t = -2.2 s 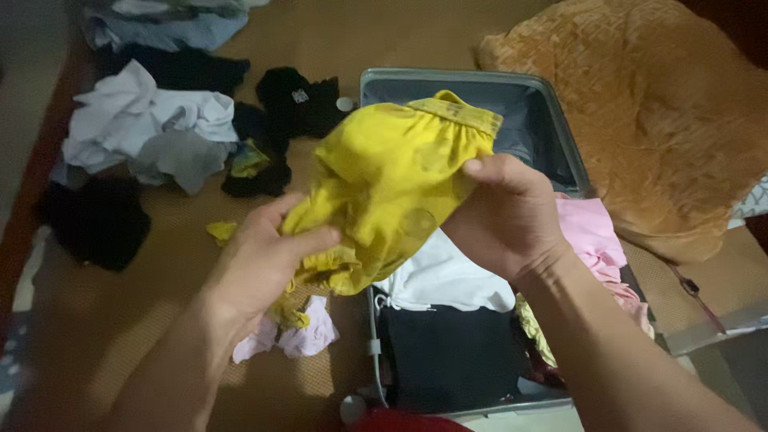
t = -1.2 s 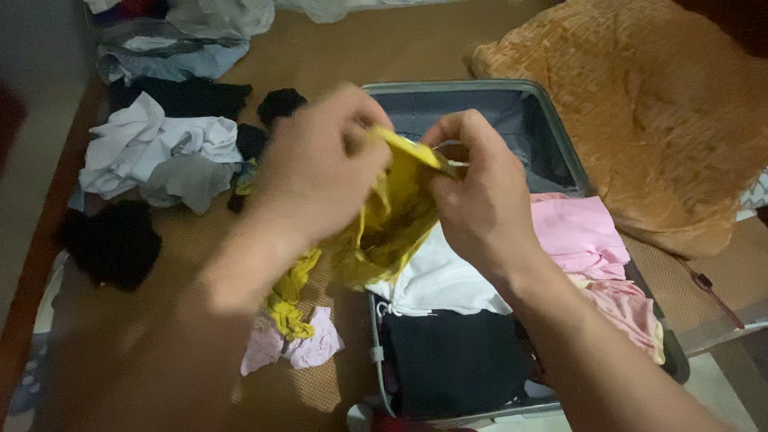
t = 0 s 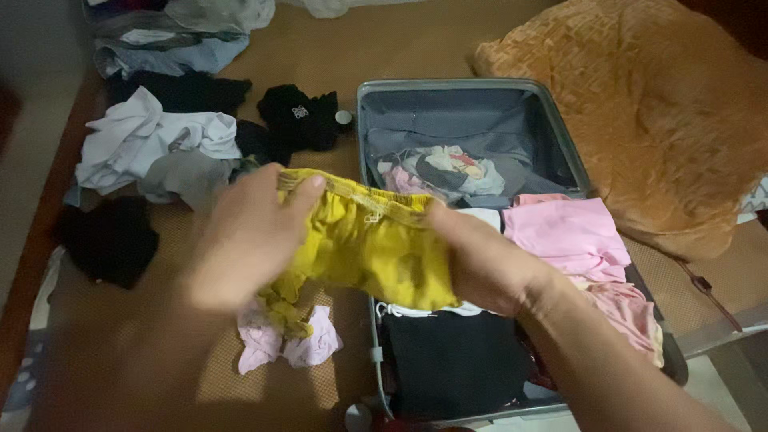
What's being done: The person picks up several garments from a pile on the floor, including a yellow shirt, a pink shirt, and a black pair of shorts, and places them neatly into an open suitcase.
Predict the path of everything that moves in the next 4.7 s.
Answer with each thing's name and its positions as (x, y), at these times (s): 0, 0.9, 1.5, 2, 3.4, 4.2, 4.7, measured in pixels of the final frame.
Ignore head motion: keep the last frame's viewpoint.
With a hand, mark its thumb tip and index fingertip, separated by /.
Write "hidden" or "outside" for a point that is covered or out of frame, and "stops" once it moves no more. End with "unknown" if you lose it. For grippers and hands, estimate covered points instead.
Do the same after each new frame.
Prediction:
yellow patterned shorts: (366, 242) (478, 313) (633, 304) (622, 298) stops
yellow patterned sleeveless top: (286, 310) (286, 310) (286, 310) (286, 310) (362, 175) (411, 140) (384, 157)
left hand: (329, 180)/(284, 178) (521, 281)/(529, 277) (617, 308)/(604, 266) (400, 327)/(384, 305) (365, 208)/(371, 155) (392, 196)/(412, 158) (345, 196)/(326, 167)
right hand: (431, 199)/(379, 219) (638, 250)/(560, 238) (709, 337)/(727, 349) (497, 274)/(486, 267) (373, 219)/(372, 197) (450, 101)/(394, 118) (430, 129)/(432, 100)

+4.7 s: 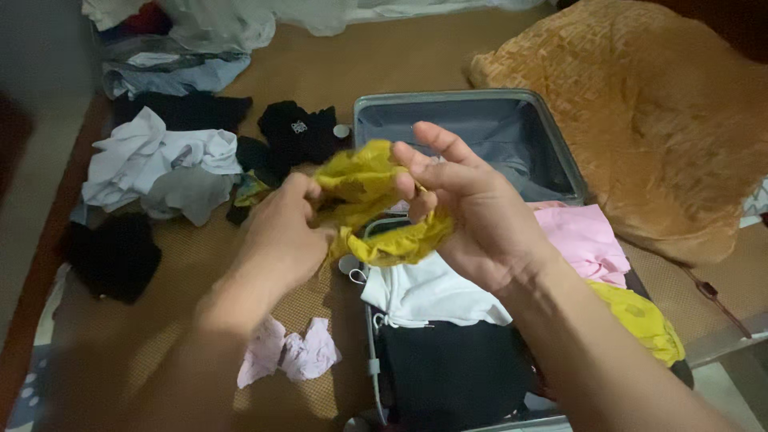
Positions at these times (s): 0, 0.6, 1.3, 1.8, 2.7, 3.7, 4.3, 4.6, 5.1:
yellow patterned sleeveless top: (374, 202) (329, 227) (370, 197) (381, 212) (354, 256) (366, 286) (375, 196) (357, 303) (364, 291)
left hand: (334, 232)/(314, 199) (315, 157)/(316, 149) (300, 161)/(305, 202) (346, 206)/(343, 195) (275, 284)/(272, 278) (338, 264)/(425, 182) (308, 160)/(287, 77) (332, 272)/(329, 218) (306, 254)/(305, 180)
right hand: (425, 168)/(425, 132) (420, 222)/(424, 173) (447, 132)/(423, 156) (476, 141)/(430, 140) (444, 270)/(443, 250) (505, 241)/(389, 258) (476, 179)/(448, 182) (426, 290)/(393, 274) (428, 268)/(405, 262)

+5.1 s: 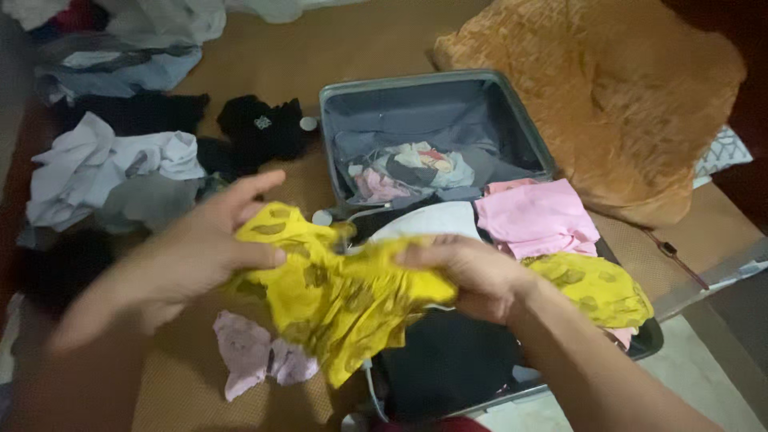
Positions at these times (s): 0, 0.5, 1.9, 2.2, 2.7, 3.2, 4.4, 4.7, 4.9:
yellow patterned sleeveless top: (342, 288) (364, 225) (617, 264) (592, 257) (583, 271) (589, 301) stops
small pale pink garment: (264, 355) (264, 355) (264, 355) (264, 355) (264, 355) (264, 355) (302, 384) (365, 284) (342, 297)
open gray suitcase: (446, 197) (446, 197) (446, 197) (446, 197) (446, 197) (446, 197) (446, 197) (470, 209) (454, 205)
left hand: (276, 258)/(268, 184) (270, 211)/(293, 189) (625, 307)/(614, 284) (599, 267)/(604, 243) (589, 283)/(596, 256) (598, 289)/(595, 264) (312, 358)/(289, 349) (360, 291)/(364, 245) (359, 302)/(384, 277)
right hand: (399, 256)/(379, 255) (458, 226)/(457, 172) (651, 283)/(699, 274) (606, 274)/(612, 244) (604, 312)/(592, 298) (591, 276)/(595, 243) (409, 363)/(400, 363) (427, 415)/(410, 398) outside/(419, 426)

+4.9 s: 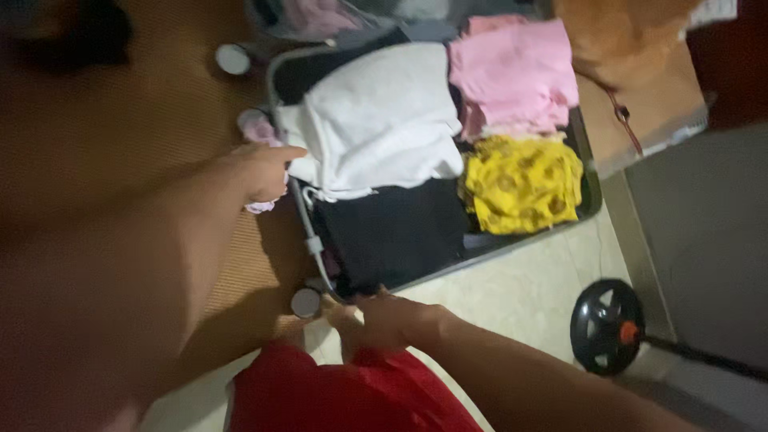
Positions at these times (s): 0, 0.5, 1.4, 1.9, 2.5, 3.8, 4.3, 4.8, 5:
small pale pink garment: (260, 162) (305, 227) (285, 145) (291, 150) (444, 248) (428, 163) (424, 185) (432, 220) (423, 234)
open gray suitcase: (414, 36) (412, 55) (421, 56) (446, 25) (448, 40) (471, 74) stops
left hand: (274, 184)/(309, 149) (338, 228)/(340, 201) (302, 95)/(294, 51) (321, 94)/(310, 81) (488, 205)/(472, 207) (330, 190)/(334, 172) (376, 211)/(365, 207) (392, 204)/(386, 201) (402, 189)/(387, 190)
right hand: (338, 327)/(342, 306) (401, 325)/(419, 331) (425, 247)/(405, 259) (492, 219)/(470, 228) (680, 111)/(627, 126) (422, 85)/(425, 112) (431, 135)/(410, 131) (422, 160)/(439, 197) (417, 156)/(408, 197)

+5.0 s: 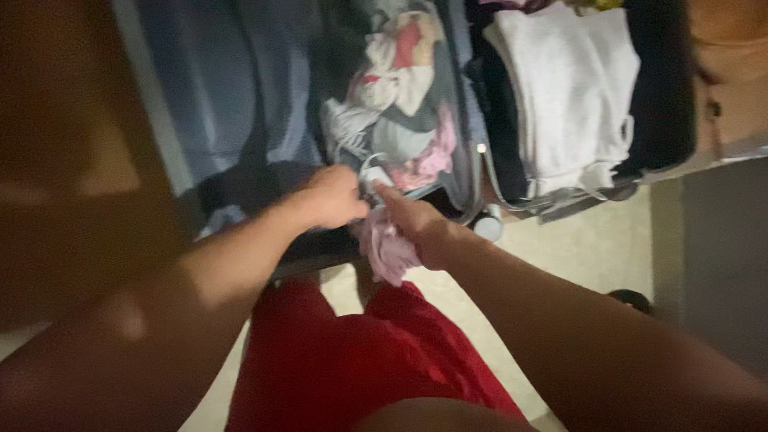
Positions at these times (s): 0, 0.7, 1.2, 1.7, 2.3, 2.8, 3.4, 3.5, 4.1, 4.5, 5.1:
small pale pink garment: (386, 246) (327, 249) (335, 279) (337, 271) (295, 255) (269, 218) (313, 196) (316, 193) (330, 198) (353, 165) (363, 169)
left hand: (364, 208)/(351, 204) (337, 193)/(333, 186) (268, 82)/(258, 68) (365, 267)/(371, 194) (324, 225)/(331, 217) (297, 183)/(305, 175) (326, 167)/(331, 160) (331, 166)/(330, 154) (342, 168)/(354, 169) (345, 171)/(333, 153) (357, 170)/(356, 169)
right hand: (379, 183)/(365, 221) (353, 192)/(336, 198) (348, 206)/(334, 214) (360, 201)/(332, 207) (353, 189)/(363, 191) (348, 217)/(363, 197) (346, 213)/(343, 201) (345, 208)/(347, 199) (351, 207)/(358, 199) (345, 201)/(346, 199) (347, 204)/(350, 201)

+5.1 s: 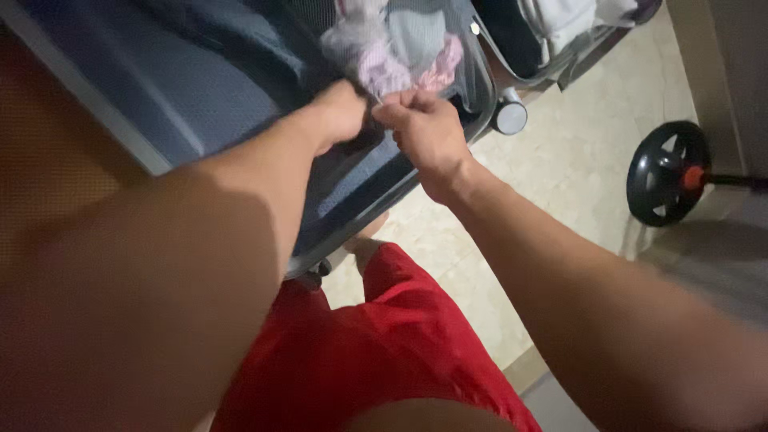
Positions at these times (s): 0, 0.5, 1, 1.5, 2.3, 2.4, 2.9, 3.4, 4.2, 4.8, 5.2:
small pale pink garment: (382, 70) (398, 112) stops
open gray suitcase: (462, 24) (462, 24) (462, 24) (462, 24) (462, 24) (462, 24) (462, 24) (462, 24) (462, 24) outside outside
left hand: (374, 98)/(372, 102) (362, 170)/(379, 135) (346, 174)/(351, 167) (324, 101)/(327, 80) (324, 106)/(328, 100) (325, 111)/(326, 103) (313, 130)/(319, 133) (340, 182)/(343, 177) (390, 217)/(371, 199) (366, 248)/(318, 234) (325, 254)/(295, 247)
right hand: (380, 112)/(381, 110) (385, 107)/(391, 104) (387, 129)/(392, 124) (389, 128)/(393, 124) (340, 56)/(349, 65) (333, 73)/(368, 72) (340, 7)/outside (364, 135)/(365, 134) (386, 208)/(366, 205) (423, 238)/(395, 224) (450, 203)/(425, 183)

